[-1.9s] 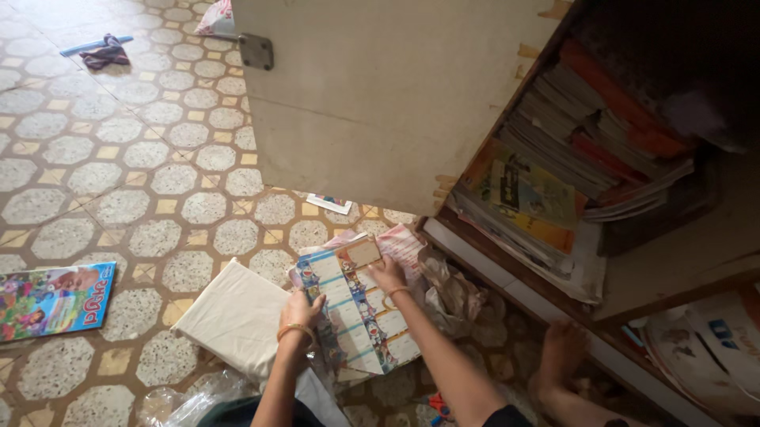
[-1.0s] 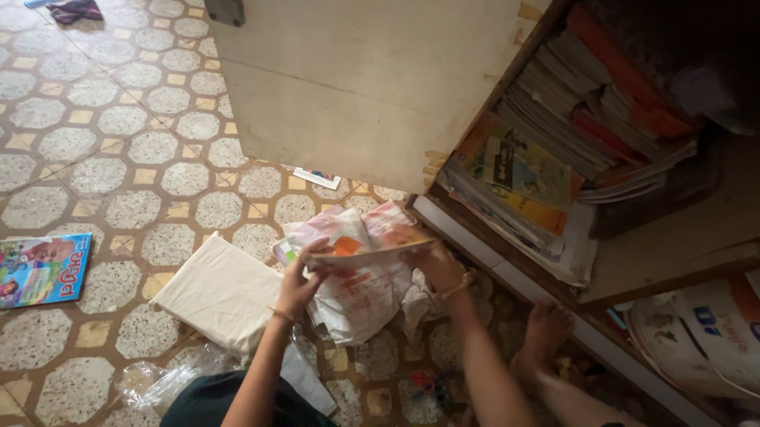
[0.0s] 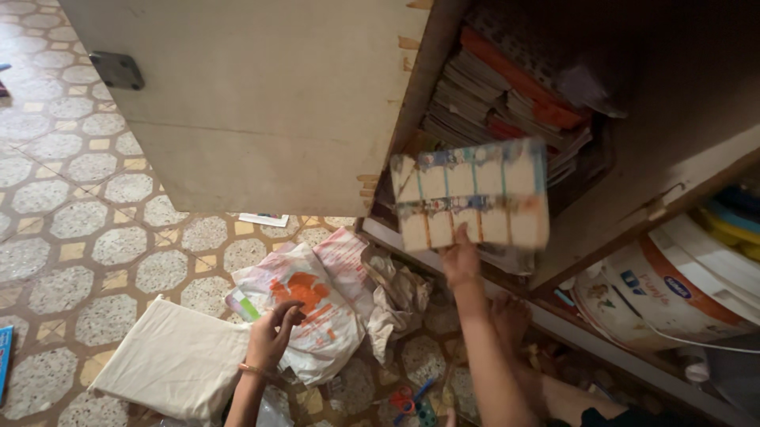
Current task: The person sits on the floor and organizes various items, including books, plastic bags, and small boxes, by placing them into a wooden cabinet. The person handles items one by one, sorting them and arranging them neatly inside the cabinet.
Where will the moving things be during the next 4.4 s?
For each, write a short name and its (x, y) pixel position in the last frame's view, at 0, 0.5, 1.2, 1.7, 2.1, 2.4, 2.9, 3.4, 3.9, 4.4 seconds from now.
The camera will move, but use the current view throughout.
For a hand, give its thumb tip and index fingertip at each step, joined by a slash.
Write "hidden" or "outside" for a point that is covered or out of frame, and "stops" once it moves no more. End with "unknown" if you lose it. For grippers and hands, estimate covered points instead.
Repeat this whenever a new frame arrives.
colorful name-label sticker sheets: (470, 196) (467, 212) (500, 235) (483, 233) (490, 236) (488, 236) (478, 236) (484, 235) (490, 187) (469, 165)
small green-yellow illustrated booklet: (458, 172) (458, 172) (477, 173) (496, 177) (502, 180) (502, 178) (469, 161) (464, 160) (527, 92) (486, 186)
left hand: (295, 310)/(300, 304) (303, 305)/(307, 298) (450, 164)/(439, 159) (470, 171)/(459, 164) (478, 161)/(466, 153) (480, 162)/(468, 150) (456, 170)/(453, 152) (466, 185)/(459, 182) (497, 107)/(517, 85) (470, 221)/(466, 202)
right hand: (464, 225)/(453, 222) (468, 227)/(454, 222) (500, 276)/(495, 258) (495, 262)/(490, 258) (497, 260)/(491, 261) (497, 262)/(492, 260) (493, 261)/(488, 259) (497, 257)/(489, 260) (496, 203)/(487, 201) (473, 203)/(459, 201)

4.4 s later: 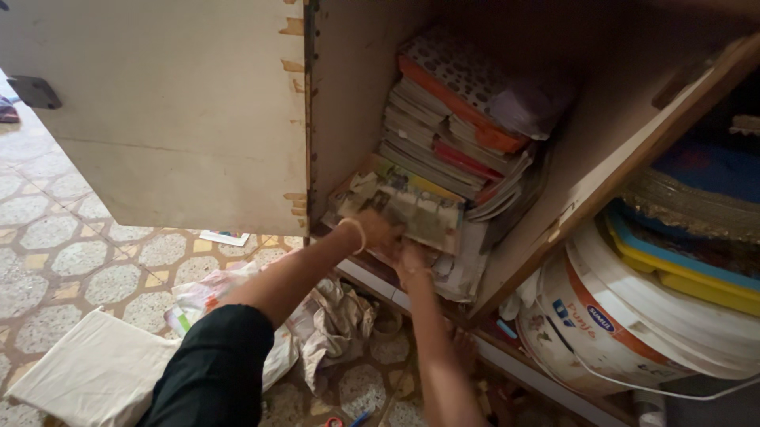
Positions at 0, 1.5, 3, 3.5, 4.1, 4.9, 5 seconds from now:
small green-yellow illustrated booklet: (406, 215) (388, 199) stops
white plastic bag with orange print: (226, 302) (244, 331) (236, 331) (232, 344) (183, 278) (79, 353) (81, 353)
left hand: (393, 249)/(395, 230) (209, 322)/(192, 319) (202, 296)/(215, 292) (180, 309)/(190, 297) (189, 313)/(148, 255) (44, 357)/outside (73, 338)/outside
right hand: (402, 231)/(393, 229) (310, 336)/(316, 314) (282, 267)/(273, 271) (305, 268)/(309, 266) (269, 207)/(259, 199) (272, 266)/(268, 269) (258, 280)/(257, 281)

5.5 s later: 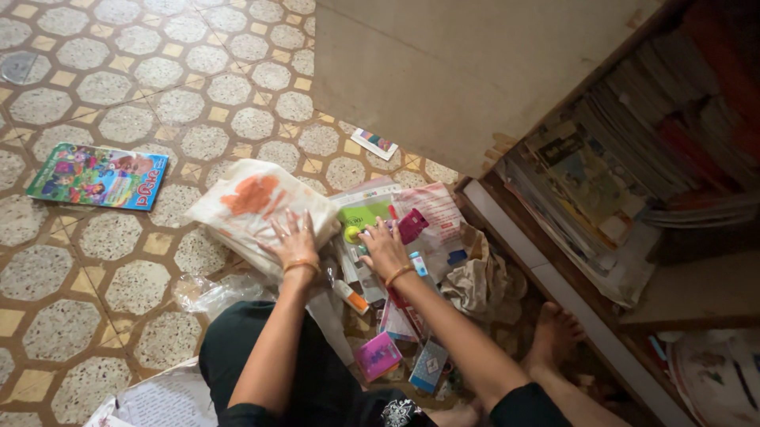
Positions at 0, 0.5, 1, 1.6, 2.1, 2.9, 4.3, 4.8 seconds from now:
white plastic bag with orange print: (264, 209) (249, 196) stops
small white and orange glue bottle: (350, 297) (350, 297) (350, 296) (348, 246) (335, 209) (317, 156) stops
round yellow-green smiley toy: (353, 235) (353, 235) (353, 235) (353, 235) (353, 235) hidden (421, 249) (426, 253)
small pink toy piece: hidden hidden (439, 217) (439, 239) (436, 247) (439, 248) (445, 251) (437, 251)
left hand: (304, 243)/(306, 210) (334, 231)/(329, 217) (333, 275)/(328, 273) (338, 234)/(342, 224) (314, 145)/(315, 142) (357, 226)/(358, 217) (424, 255)/(426, 231) (437, 266)/(437, 229)
right hand: (361, 260)/(361, 235) (347, 237)/(348, 232) (445, 216)/(442, 210) (450, 240)/(440, 230) (447, 249)/(438, 245) (446, 249)/(436, 242) (457, 254)/(449, 239) (444, 254)/(442, 244)

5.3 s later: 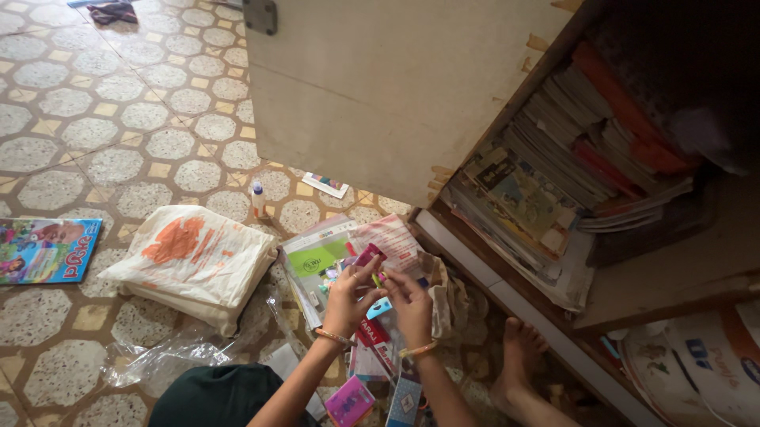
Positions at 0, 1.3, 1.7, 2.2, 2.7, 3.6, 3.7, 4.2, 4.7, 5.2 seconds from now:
white plastic bag with orange print: (191, 251) (191, 251) (191, 251) (192, 253) (243, 247) (311, 269) (317, 270) (321, 262) (236, 236) (264, 260)
round yellow-green smiley toy: (376, 280) (367, 280) (371, 287) (395, 277) (384, 269) (345, 283) hidden hidden hidden hidden
left hand: (385, 294)/(378, 258) (370, 281)/(373, 269) (372, 283)/(362, 260) (248, 263)/(234, 255) (269, 248)/(265, 250) (323, 279)/(323, 268) (329, 284)/(332, 271) (322, 289)/(327, 275) (178, 215)/(180, 225) (301, 292)/(298, 288)
right hand: (387, 281)/(386, 268) (385, 286)/(383, 272) (377, 294)/(371, 286) (401, 277)/(393, 273) (389, 272)/(384, 265) (340, 289)/(345, 274) (341, 288)/(345, 285) (302, 290)/(298, 280) (398, 274)/(392, 270) (367, 262)/(379, 239)

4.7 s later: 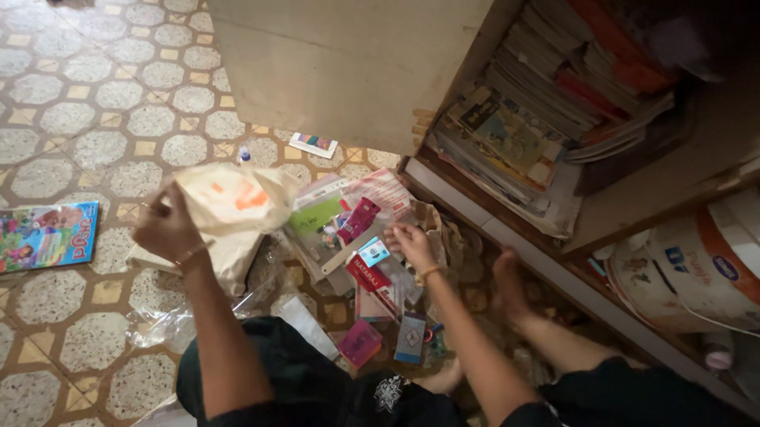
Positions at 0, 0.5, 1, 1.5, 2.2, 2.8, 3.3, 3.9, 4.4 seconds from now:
white plastic bag with orange print: (232, 198) (261, 220) (264, 234) (264, 234) (267, 233) (279, 226) (282, 228) (289, 222) (295, 231)
flat magenta stationery packet: (359, 221) (360, 213) (355, 215) (354, 223) (391, 192) (400, 199) (355, 240) hidden hidden
left hand: (171, 181)/(175, 192) (301, 249)/(298, 246) (348, 237)/(354, 235) (341, 239)/(346, 233) (305, 248)/(306, 249) (322, 235)/(318, 221) (327, 237)/(327, 225) (334, 244)/(340, 230) (331, 236)/(333, 224)
right hand: (395, 229)/(389, 225) (364, 220)/(374, 197) (369, 250)/(362, 241) (369, 250)/(366, 250) (401, 222)/(399, 218) (417, 230)/(409, 219) (368, 255)/(364, 252) (314, 245)/(305, 244) (387, 227)/(383, 224)

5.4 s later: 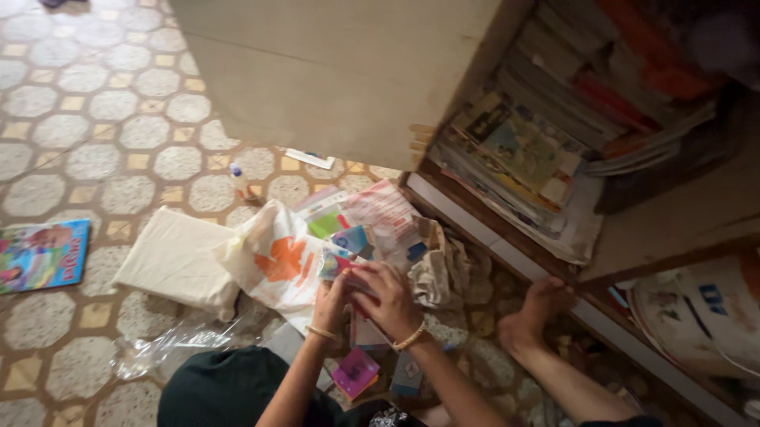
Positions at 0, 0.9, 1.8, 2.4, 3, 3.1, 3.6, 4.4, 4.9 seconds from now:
white plastic bag with orange print: (279, 259) (281, 262) (277, 267) (288, 268) (292, 270) (292, 272) (285, 270) (283, 262) (281, 265)
clear pen pack with light blue header: (344, 269) (385, 279) hidden hidden hidden hidden hidden hidden hidden
red Nataraj stationery pack: (371, 306) (371, 306) (371, 306) (371, 306) (378, 304) (380, 291) (414, 289) hidden hidden
left hand: (354, 278)/(354, 260) (322, 289)/(317, 278) (328, 285)/(329, 267) (329, 283)/(330, 268) (321, 283)/(321, 269) (321, 283)/(320, 268) (326, 285)/(325, 270) (322, 283)/(322, 269) (311, 279)/(309, 264)
right hand: (361, 292)/(361, 266) (423, 288)/(413, 282) (318, 278)/(310, 278) (404, 323)/(404, 308) (377, 326)/(389, 298) (385, 312)/(396, 293) (413, 289)/(395, 290) (330, 285)/(319, 282) (379, 378)/(377, 373)

